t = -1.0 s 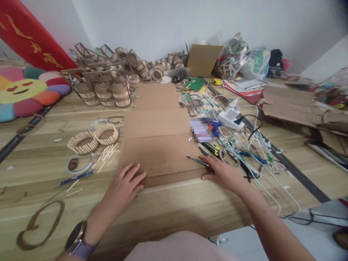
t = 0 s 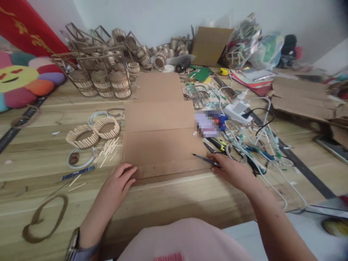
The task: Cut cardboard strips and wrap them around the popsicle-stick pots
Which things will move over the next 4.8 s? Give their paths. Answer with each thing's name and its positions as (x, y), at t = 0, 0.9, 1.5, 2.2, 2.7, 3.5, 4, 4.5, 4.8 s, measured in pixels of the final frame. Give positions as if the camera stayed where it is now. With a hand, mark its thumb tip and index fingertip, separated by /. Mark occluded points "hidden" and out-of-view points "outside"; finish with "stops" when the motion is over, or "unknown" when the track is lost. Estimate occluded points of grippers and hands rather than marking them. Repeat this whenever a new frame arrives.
left hand: (132, 176)/(136, 169) (127, 179)/(136, 172) (126, 179)/(137, 172) (126, 179)/(136, 173) (127, 179)/(136, 172) (126, 178)/(137, 172) (127, 178)/(137, 173) (126, 179)/(137, 173) (130, 174)/(136, 177)

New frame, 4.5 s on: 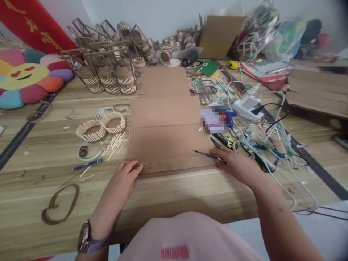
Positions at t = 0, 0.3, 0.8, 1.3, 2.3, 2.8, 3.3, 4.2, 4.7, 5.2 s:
black and clear pen: (212, 157) (212, 156) (212, 155) (212, 156) (238, 144) (260, 178) (210, 181) (204, 184) (209, 182) (248, 179)
left hand: (133, 172)/(143, 167) (136, 167)/(142, 170) (135, 166)/(158, 165) (162, 158)/(184, 163) (178, 160)/(195, 169) (171, 157)/(193, 169) (175, 162)/(190, 172) (175, 161)/(192, 173) (176, 160)/(192, 173) (165, 158)/(192, 169)
right hand: (220, 159)/(209, 153) (217, 159)/(209, 153) (217, 159)/(209, 153) (219, 159)/(209, 153) (232, 153)/(236, 133) (253, 174)/(238, 169) (191, 175)/(189, 178) (186, 176)/(184, 179) (190, 174)/(188, 176) (224, 170)/(221, 171)

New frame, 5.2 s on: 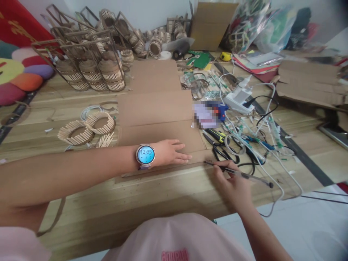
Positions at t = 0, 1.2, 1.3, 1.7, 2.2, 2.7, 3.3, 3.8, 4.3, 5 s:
black and clear pen: (238, 173) (211, 172) (227, 171) (242, 182) (163, 186) (163, 183) (223, 184) (162, 183) (181, 173) (203, 162)
straight cardboard strip: (167, 162) (167, 162) (167, 162) (167, 162) (167, 162) (167, 162) (167, 162) (167, 162) (167, 162) (160, 162)
right hand: (215, 165)/(213, 167) (192, 169)/(190, 170) (205, 166)/(204, 167) (213, 171)/(212, 170) (149, 186)/(144, 185) (149, 181)/(145, 181) (196, 177)/(196, 174) (148, 182)/(144, 181) unknown

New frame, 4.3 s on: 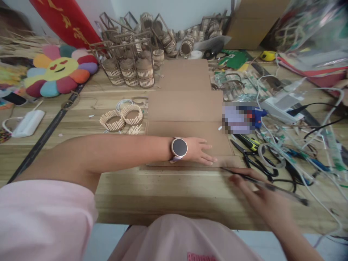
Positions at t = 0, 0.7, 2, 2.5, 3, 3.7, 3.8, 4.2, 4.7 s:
black and clear pen: (205, 174) (230, 168) (224, 172) (224, 173) (224, 173) (223, 172) (224, 172) (223, 172) (213, 188)
straight cardboard strip: (190, 162) (182, 159) (178, 163) (178, 164) (178, 164) (177, 164) (177, 165) (178, 165) (186, 165)
left hand: (176, 153)/(208, 170) (163, 157)/(173, 151) (145, 170)/(150, 167) (145, 170)/(149, 167) (144, 171)/(149, 169) (142, 167)/(145, 172) (140, 164)/(150, 170) (146, 165)/(160, 169) (145, 168)/(160, 169)

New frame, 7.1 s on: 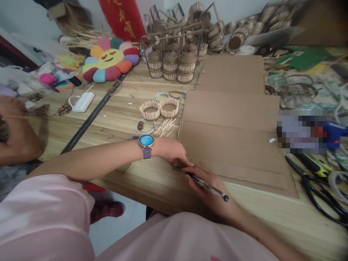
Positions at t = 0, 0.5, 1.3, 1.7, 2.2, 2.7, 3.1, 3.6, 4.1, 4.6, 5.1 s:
black and clear pen: (204, 184) (195, 182) (217, 186) (198, 180) (314, 199) (290, 190) (274, 152) (279, 187) (248, 134) (250, 128) (250, 128)
straight cardboard strip: (228, 172) (228, 172) (228, 172) (228, 172) (222, 169) (228, 169) (231, 140) (235, 134) stops
left hand: (176, 163)/(188, 170) (176, 163)/(187, 170) (175, 163)/(190, 169) (176, 163)/(188, 171) (175, 163)/(190, 168) (188, 165)/(187, 166) (195, 140)/(198, 139) (197, 176)/(201, 159) (196, 152)/(199, 139) (189, 169)/(190, 155) (187, 165)/(188, 153)
right hand: (188, 176)/(180, 173) (182, 175)/(173, 171) (197, 177)/(189, 174) (184, 173)/(175, 171) (265, 181)/(249, 172) (273, 179)/(250, 172) (262, 148)/(249, 143) (256, 185)/(249, 168) (254, 147)/(256, 132) (272, 187)/(270, 173) (306, 183)/(300, 179)

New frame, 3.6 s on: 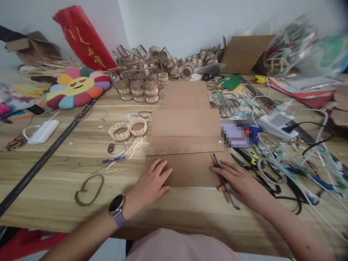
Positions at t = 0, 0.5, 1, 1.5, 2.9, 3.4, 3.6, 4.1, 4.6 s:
black and clear pen: (225, 181) (198, 142) (198, 137) stops
yellow and black utility knife: (249, 155) (249, 155) (249, 155) (249, 155) (262, 169) (193, 174) (193, 179) (197, 185) (201, 189)
left hand: (169, 188)/(171, 171) (165, 164)/(167, 152) (161, 183)/(162, 168) (160, 179)/(160, 166) (162, 179)/(160, 167) (190, 163)/(200, 165) (195, 166)/(201, 173) (204, 173)/(207, 177) (210, 182)/(212, 180)
right hand: (218, 184)/(210, 170) (208, 151)/(208, 139) (228, 182)/(225, 170) (245, 172)/(244, 170) (266, 179)/(266, 170) (186, 194)/(185, 181) (194, 189)/(190, 170) (200, 192)/(195, 174) (203, 194)/(199, 177)

